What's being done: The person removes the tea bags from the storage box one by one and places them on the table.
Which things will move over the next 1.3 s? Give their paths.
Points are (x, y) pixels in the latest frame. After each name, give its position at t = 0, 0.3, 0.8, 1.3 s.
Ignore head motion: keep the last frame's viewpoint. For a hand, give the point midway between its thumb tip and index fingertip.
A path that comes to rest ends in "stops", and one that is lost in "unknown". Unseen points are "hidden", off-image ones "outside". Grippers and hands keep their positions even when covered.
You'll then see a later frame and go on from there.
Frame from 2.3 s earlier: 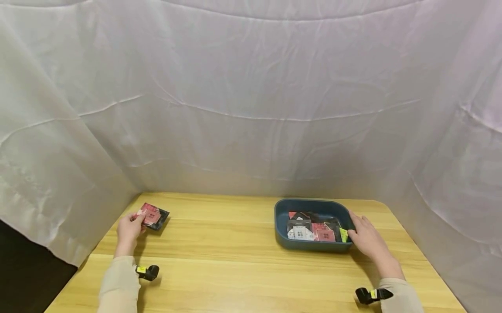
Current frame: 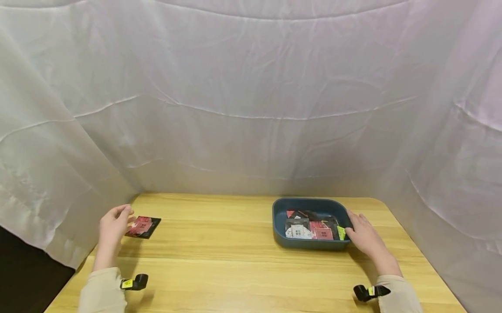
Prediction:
left hand: (131, 206) (146, 196) (184, 184) unknown

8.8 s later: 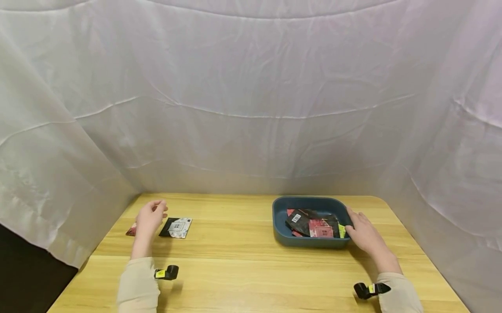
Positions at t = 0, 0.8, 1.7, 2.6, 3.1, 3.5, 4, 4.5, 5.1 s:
red and black tea bag: (322, 228) (322, 228) (322, 228) (322, 228) (324, 228) (321, 228) (316, 225) (303, 213) (271, 202)
left hand: (166, 201) (218, 186) (279, 193) (316, 215) (316, 221) (314, 221) (308, 217) (293, 206) (262, 200)

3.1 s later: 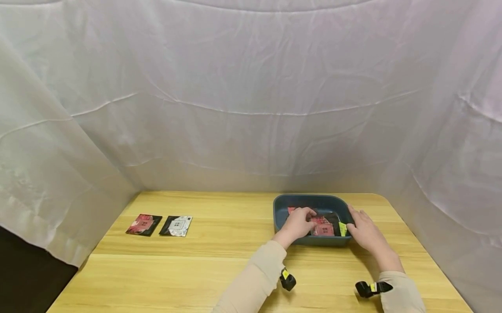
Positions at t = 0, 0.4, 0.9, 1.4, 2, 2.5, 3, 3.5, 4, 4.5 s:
red and black tea bag: (325, 226) (322, 226) (317, 223) (304, 212) (272, 201) (248, 201) (228, 208) (213, 218) (207, 223) (206, 225)
left hand: (317, 219) (315, 219) (309, 215) (294, 205) (262, 198) (238, 200) (219, 208) (204, 215) (196, 224) (197, 215)

